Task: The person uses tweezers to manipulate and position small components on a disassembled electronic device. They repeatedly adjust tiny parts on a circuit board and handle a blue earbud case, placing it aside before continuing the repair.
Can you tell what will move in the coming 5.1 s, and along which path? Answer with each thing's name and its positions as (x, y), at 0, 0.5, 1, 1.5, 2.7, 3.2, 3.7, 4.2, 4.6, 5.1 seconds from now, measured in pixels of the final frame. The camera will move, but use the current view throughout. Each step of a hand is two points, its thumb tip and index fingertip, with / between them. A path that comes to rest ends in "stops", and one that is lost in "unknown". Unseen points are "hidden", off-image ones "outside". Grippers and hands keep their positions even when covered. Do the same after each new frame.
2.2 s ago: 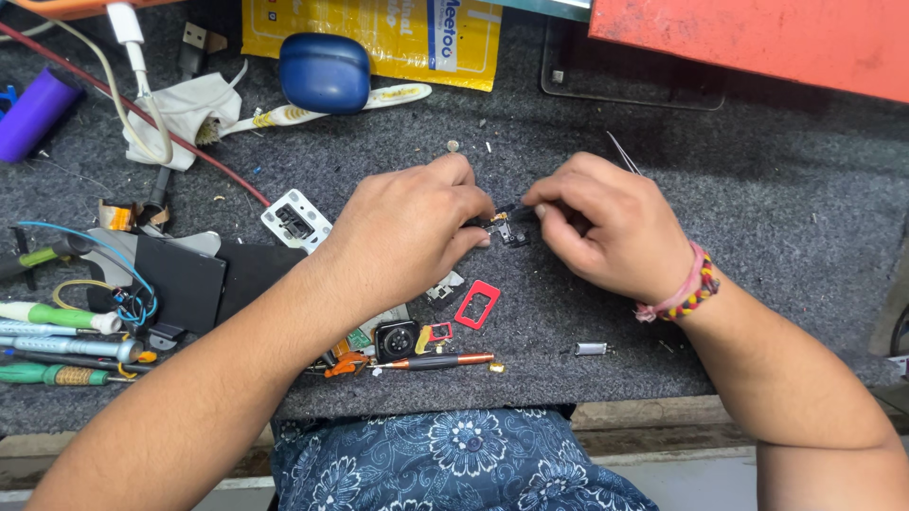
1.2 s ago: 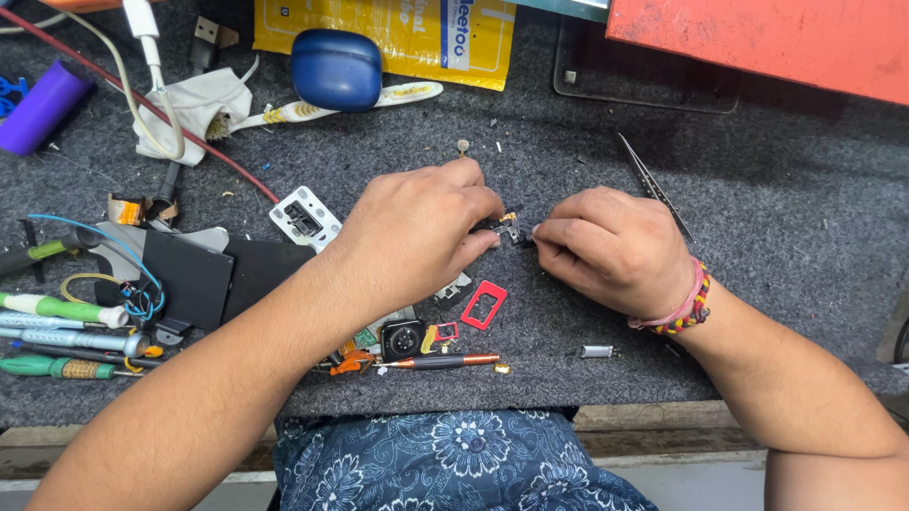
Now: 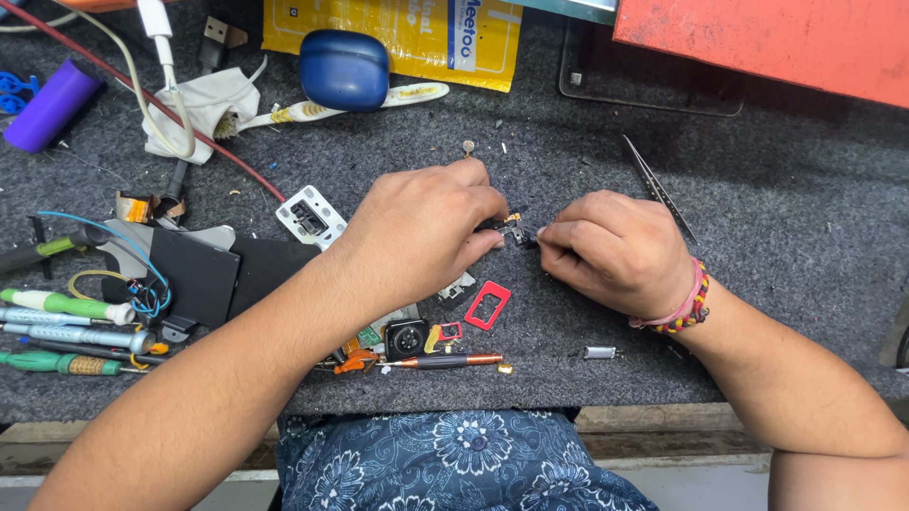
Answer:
small black circuit board with gold flex connector: (516, 229) (517, 229) (516, 229) (516, 229) (520, 227) (520, 231) (537, 222) (542, 217) (535, 210) (537, 212)
thin dark scraper blade: (534, 238) (536, 239) (534, 239) (535, 239) (527, 216) (532, 220) (566, 214) (561, 207) (554, 216) hidden
left hand: (498, 245)/(494, 221) (499, 245)/(496, 223) (500, 246)/(494, 222) (499, 246)/(494, 222) (499, 243)/(484, 222) (499, 244)/(485, 223) (526, 241)/(534, 218) (531, 237)/(531, 221) stops
right hand: (543, 245)/(551, 239) (542, 247)/(552, 242) (542, 248)/(550, 242) (542, 246)/(551, 240) (544, 215)/(537, 204) (553, 220)/(543, 210) (579, 215)/(571, 200) (569, 212)/(573, 200) (564, 215)/(569, 209) (558, 210)/(563, 206)

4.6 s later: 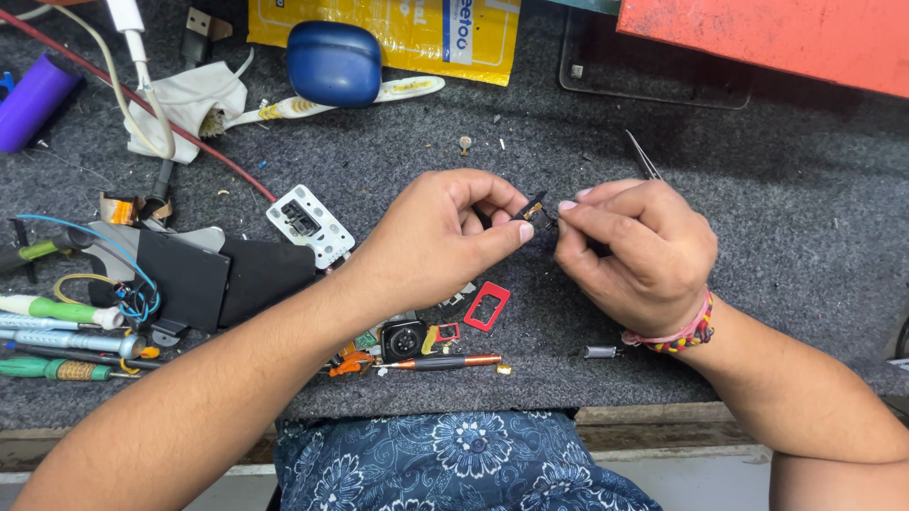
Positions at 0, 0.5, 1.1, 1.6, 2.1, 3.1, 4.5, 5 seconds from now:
small black circuit board with gold flex connector: (533, 210) (535, 212) (531, 210) (532, 213) (533, 216) (537, 224) (512, 240) (512, 240)
left hand: (527, 235)/(525, 217) (528, 238)/(526, 224) (528, 234)/(526, 218) (525, 238)/(528, 224) (524, 240)/(528, 225) (525, 243)/(528, 227) (494, 239)/(497, 222) (535, 241)/(534, 224)
right hand: (563, 216)/(569, 211) (557, 210)/(562, 208) (555, 216)/(558, 210) (552, 214)/(557, 211) (548, 222)/(555, 216) (586, 230)/(581, 217) (569, 215)/(564, 197) (565, 234)/(561, 226)

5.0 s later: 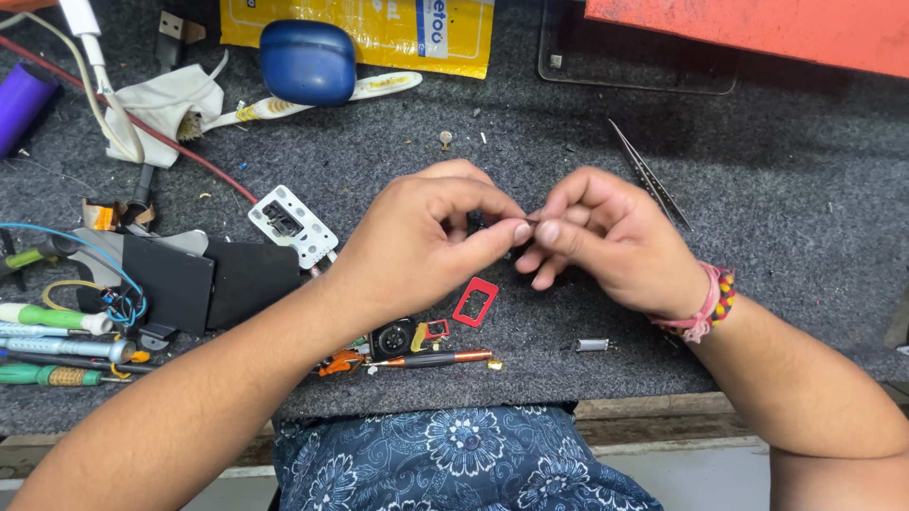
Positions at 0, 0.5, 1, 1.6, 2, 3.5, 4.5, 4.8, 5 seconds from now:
metal tweezers: (646, 173) (646, 166) (542, 187) (500, 203) (498, 193) (498, 195) (505, 188) (506, 185) (511, 180)
thin dark scraper blade: (531, 221) (481, 196) stops
left hand: (517, 236)/(517, 219) (512, 219)/(494, 164) (470, 260)/(479, 198) (460, 238)/(468, 209) (471, 231)/(467, 216) (469, 230)/(460, 219) (466, 230)/(458, 218) (469, 228)/(463, 215) (462, 230)/(469, 206)
right hand: (549, 228)/(546, 221) (619, 189)/(663, 156) (588, 222)/(556, 184) (546, 246)/(510, 198) (533, 230)/(512, 182) (504, 205)/(544, 224) (503, 199)/(542, 217) (504, 194)/(540, 213) (514, 194)/(551, 217)

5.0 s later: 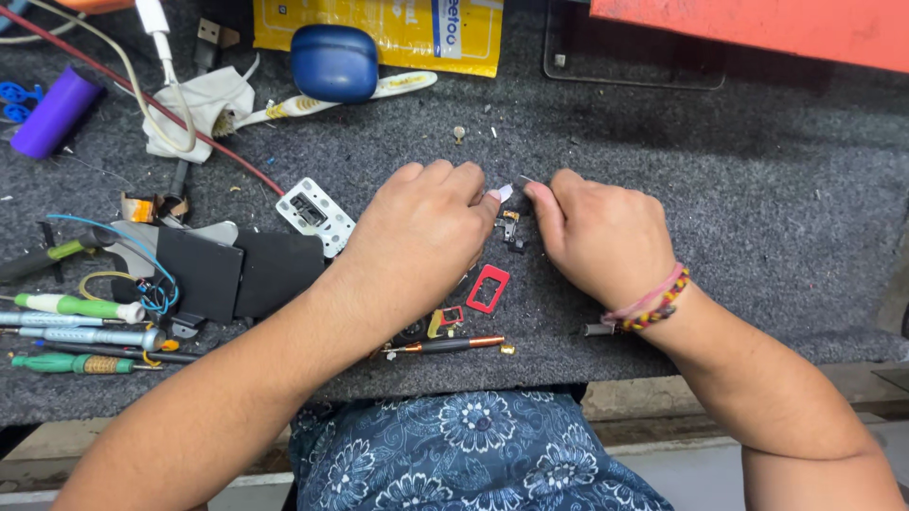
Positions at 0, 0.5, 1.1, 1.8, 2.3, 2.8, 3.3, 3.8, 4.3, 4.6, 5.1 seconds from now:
metal tweezers: (528, 179) (594, 146) stops
thin dark scraper blade: (501, 193) (493, 187) (525, 207) (531, 216) (535, 233) (540, 229) (534, 215) (535, 210) (532, 208) (526, 208) (523, 213)
left hand: (482, 227)/(488, 204) (473, 205)/(482, 182) (520, 234)/(523, 193) (498, 228)/(501, 205) (500, 230)/(503, 204) (500, 232)/(499, 206) (510, 235)/(504, 211) (508, 215)/(504, 179) (510, 216)/(505, 180) (504, 220)/(502, 187) (505, 222)/(496, 199)
right hand: (530, 193)/(566, 214) (591, 156)/(610, 166) (549, 221)/(548, 204) (548, 234)/(539, 209) (558, 246)/(547, 227) (556, 245)/(552, 226) (550, 224)/(544, 208) (545, 220)/(546, 206) (541, 217)/(539, 204) (536, 221)/(532, 205) (534, 225)/(528, 212)

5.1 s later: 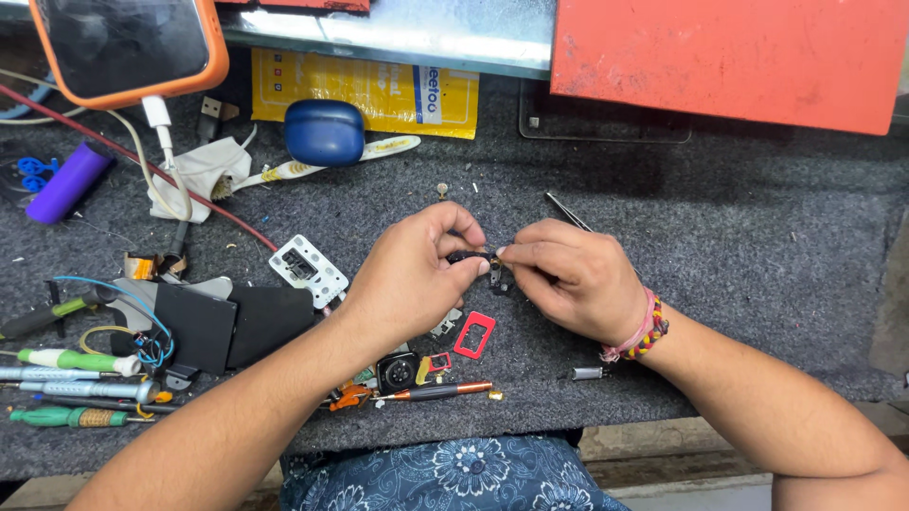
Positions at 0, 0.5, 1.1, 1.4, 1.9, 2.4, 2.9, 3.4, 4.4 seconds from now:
left hand: (486, 266)/(477, 245) (486, 264)/(476, 232) (487, 263)/(477, 230) (486, 261)/(473, 235) (485, 265)/(470, 241) (487, 261)/(464, 242) (489, 264)/(461, 248) (488, 265)/(449, 259) (489, 272)/(453, 264)

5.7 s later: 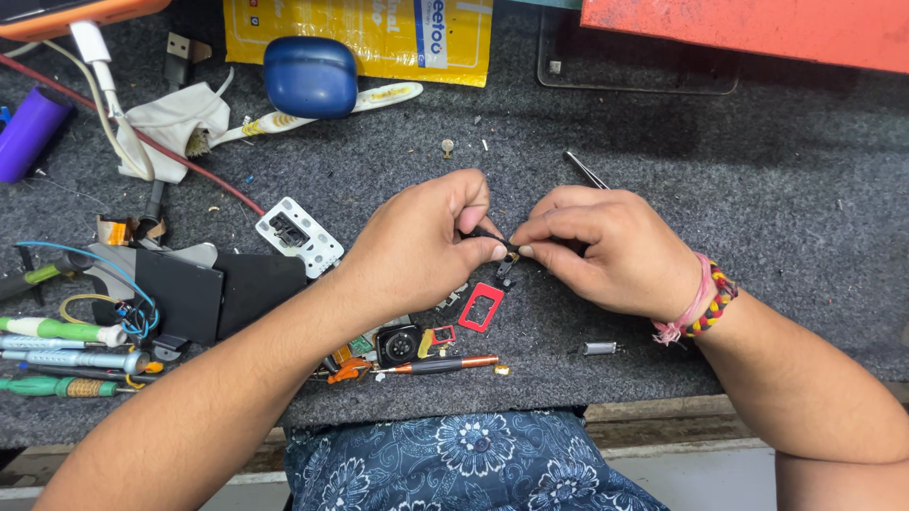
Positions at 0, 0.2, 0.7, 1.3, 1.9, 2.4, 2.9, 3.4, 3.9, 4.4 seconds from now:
left hand: (497, 248)/(458, 229) (499, 249)/(457, 230) (504, 249)/(458, 228) (504, 248)/(457, 224) (502, 249)/(458, 227) (504, 245)/(454, 222) (499, 242)/(452, 226) (503, 242)/(461, 225) (505, 244)/(490, 225) (500, 251)/(494, 217)
right hand: (531, 253)/(520, 242) (533, 255)/(521, 246) (537, 257)/(529, 244) (541, 258)/(532, 243) (536, 256)/(527, 246) (536, 254)/(529, 237) (536, 253)/(529, 240) (544, 244)/(540, 232) (541, 245)/(536, 228) (537, 244)/(531, 228)

